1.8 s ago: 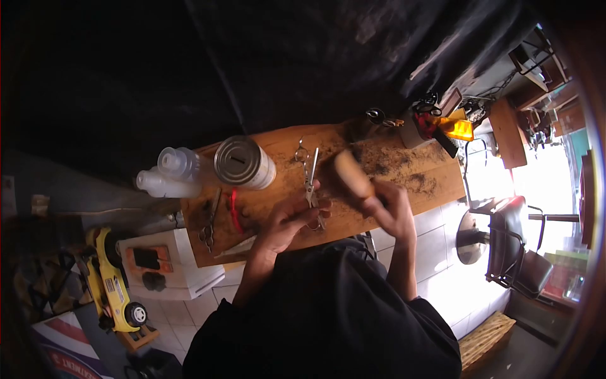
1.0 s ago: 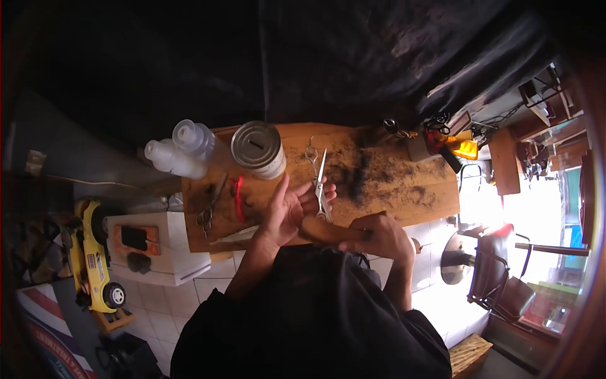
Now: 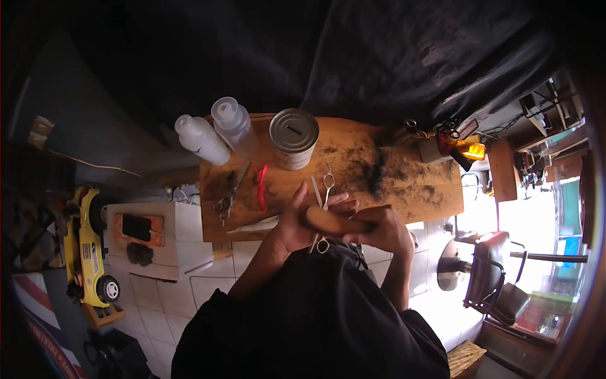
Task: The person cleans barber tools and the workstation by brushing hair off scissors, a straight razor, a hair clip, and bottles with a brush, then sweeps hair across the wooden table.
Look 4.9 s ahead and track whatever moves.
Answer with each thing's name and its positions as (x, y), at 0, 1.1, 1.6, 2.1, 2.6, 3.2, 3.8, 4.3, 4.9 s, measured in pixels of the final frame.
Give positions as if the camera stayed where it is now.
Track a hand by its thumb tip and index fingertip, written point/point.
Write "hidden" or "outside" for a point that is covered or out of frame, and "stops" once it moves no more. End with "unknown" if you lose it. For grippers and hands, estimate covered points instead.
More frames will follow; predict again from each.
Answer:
wooden hand brush: (333, 223) (333, 217) (413, 207) (447, 190) (446, 172) (442, 167) (372, 187) (305, 199) (352, 194)
bunch of silver barber scissors: (322, 204) (305, 207) (349, 219) (395, 158) (411, 134) (421, 129) stops
white-handled straight razor: (254, 226) (254, 226) (254, 226) (254, 226) (254, 226) (254, 226) (254, 226) (271, 223) (318, 195)
left hand: (303, 180)/(348, 196) (300, 206)/(310, 188) (342, 222)/(353, 213) (409, 190)/(410, 153) (434, 152)/(427, 124) (428, 132)/(420, 114) (341, 206)/(337, 193) (262, 233)/(259, 216) (316, 203)/(316, 200)
right hand: (346, 234)/(356, 218) (321, 247)/(334, 232) (391, 233)/(394, 217) (433, 204)/(432, 199) (439, 186)/(436, 177) (434, 184)/(432, 175) (366, 215)/(375, 206) (310, 225)/(317, 206) (350, 218)/(356, 195)

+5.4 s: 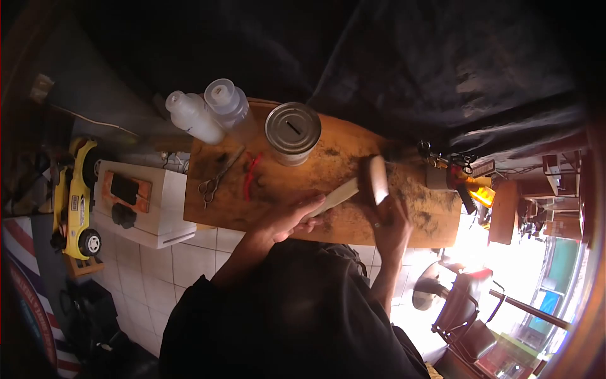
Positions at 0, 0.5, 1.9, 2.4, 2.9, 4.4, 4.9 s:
wooden hand brush: (376, 182) (342, 191) (369, 187) (387, 181) (369, 179) (368, 186) (354, 201)
white-handled straight razor: (333, 198) (321, 201) (329, 190) (332, 188) (323, 193) (340, 200) (355, 190)
left hand: (320, 195)/(330, 201) (300, 176)/(331, 202) (319, 189)/(333, 191) (331, 195)/(340, 193) (321, 185)/(339, 180) (331, 210)/(336, 197) (334, 212)/(340, 197)
right hand: (367, 207)/(383, 200) (343, 217)/(355, 201) (364, 221)/(376, 207) (372, 213)/(387, 201) (365, 207)/(383, 191) (368, 214)/(382, 200) (360, 224)/(373, 205)

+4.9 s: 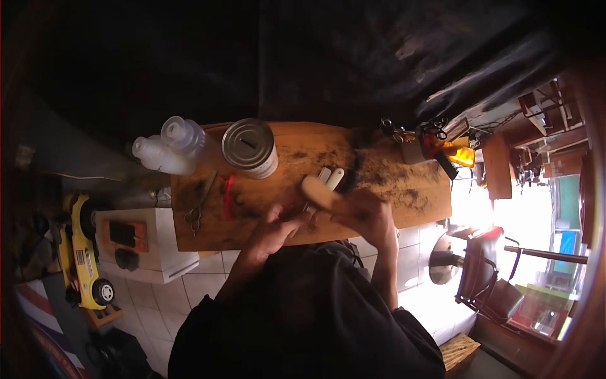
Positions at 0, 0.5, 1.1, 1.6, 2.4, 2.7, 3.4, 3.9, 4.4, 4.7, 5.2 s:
wooden hand brush: (326, 197) (316, 209) (314, 201) (321, 220) (415, 174) (413, 169) (388, 192) (386, 194) (394, 191) (360, 212) (399, 181)
white-handled straight razor: (325, 186) (319, 185) (315, 182) (317, 190) (328, 205) (335, 211) (327, 197) (328, 196) (321, 199) (319, 198) (303, 188)
left hand: (308, 212)/(312, 197) (300, 206)/(309, 200) (296, 214)/(310, 209) (303, 211)/(315, 209) (315, 193)/(323, 189) (335, 216)/(332, 206) (328, 200)/(324, 191) (325, 201)/(319, 191) (323, 204)/(313, 194) (321, 204)/(312, 193) (309, 194)/(299, 185)
right hand: (337, 219)/(346, 197) (328, 229)/(337, 208) (328, 224)/(334, 196) (336, 239)/(342, 215) (375, 191)/(374, 188) (383, 185)/(382, 184) (375, 208)/(395, 195) (371, 209)/(391, 195) (379, 215)/(396, 214) (366, 231)/(376, 210) (402, 200)/(386, 203)

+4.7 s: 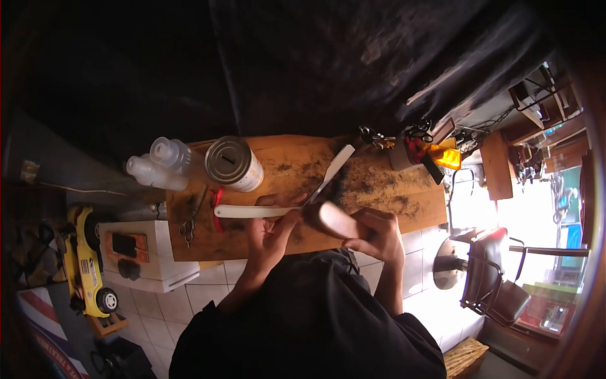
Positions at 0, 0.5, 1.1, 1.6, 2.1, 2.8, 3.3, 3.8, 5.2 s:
wooden hand brush: (338, 222) (379, 189) (368, 181) (361, 177) (358, 178) (397, 183) (397, 189) (384, 188) (370, 159)
white-handled straight razor: (294, 209) (277, 200) (276, 222) (284, 222) (286, 221) (260, 204) (248, 196) (295, 198) (318, 194)
left hand: (296, 215)/(287, 205) (284, 206)/(273, 198) (282, 231)/(283, 226) (291, 232)/(287, 228) (293, 232)/(290, 227) (260, 209)/(247, 201) (252, 200)/(233, 169) (297, 210)/(305, 185) (308, 212)/(321, 198)
right hand: (344, 240)/(355, 219) (382, 208)/(368, 212) (375, 196)/(373, 171) (359, 198)/(360, 171) (359, 194)/(356, 172) (381, 211)/(374, 208) (414, 206)/(394, 205) (406, 197)/(374, 183) (356, 198)/(381, 171)

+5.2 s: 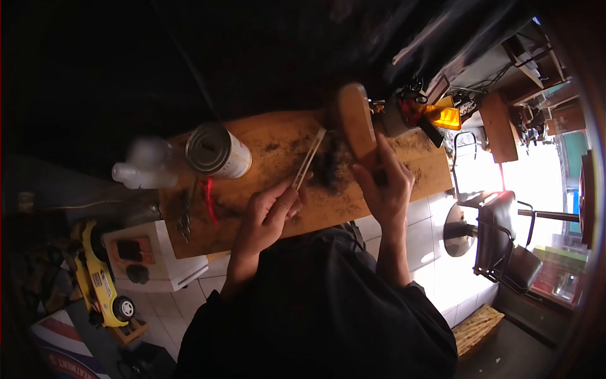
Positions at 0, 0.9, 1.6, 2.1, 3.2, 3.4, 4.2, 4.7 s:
wooden hand brush: (357, 125) (361, 157) (358, 146) (377, 135) (375, 131) (326, 197) (383, 174) (416, 174)
white-handled straight razor: (304, 171) (312, 173) (219, 157) (282, 148) (309, 179) (304, 156) (371, 143) (400, 134)
left hand: (295, 191)/(308, 174) (294, 188)/(293, 171) (224, 163)/(203, 142) (275, 171)/(270, 153) (304, 206)/(318, 184) (287, 178)/(311, 171) (359, 189)/(361, 174) (412, 156)/(405, 140)
right hand: (346, 170)/(371, 137) (393, 181)/(339, 190) (365, 170)/(325, 169) (381, 166)/(334, 157) (360, 172)/(380, 154) (341, 227)/(345, 190) (377, 206)/(387, 175) (416, 199)/(419, 165)

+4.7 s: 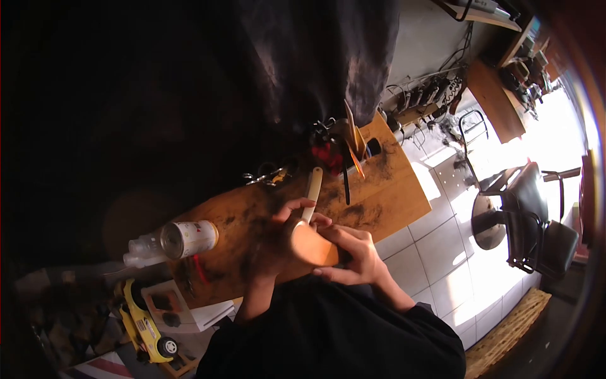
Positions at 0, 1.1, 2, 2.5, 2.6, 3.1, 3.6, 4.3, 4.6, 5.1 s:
wooden hand brush: (314, 246) (306, 244) (289, 269) (250, 283) (248, 270) (209, 277) (202, 285) (204, 301) (249, 256) (268, 231)
white-handled straight razor: (312, 194) (319, 127) (333, 125) (333, 125) hidden hidden hidden hidden hidden hidden
red hair clip: (200, 269) (200, 269) (200, 269) (200, 269) (200, 269) (200, 269) (199, 264) (227, 269) (240, 281) (242, 270)
left hand: (312, 225)/(313, 203) (329, 121)/(321, 118) (322, 152)/(317, 134) (267, 258)/(263, 246) (256, 273)/(255, 262) (207, 289)/(205, 284) (202, 277)/(199, 270) (224, 281)/(229, 267) (236, 291)/(244, 266) (235, 279)/(243, 255)
right hand: (315, 273)/(319, 235) (327, 257)/(316, 224) (308, 289)/(299, 255) (259, 312)/(265, 286) (255, 300)/(266, 278) (221, 299)/(228, 292) (213, 307)/(222, 300) (221, 320)/(223, 299) (258, 283)/(271, 268) (274, 262)/(290, 245)

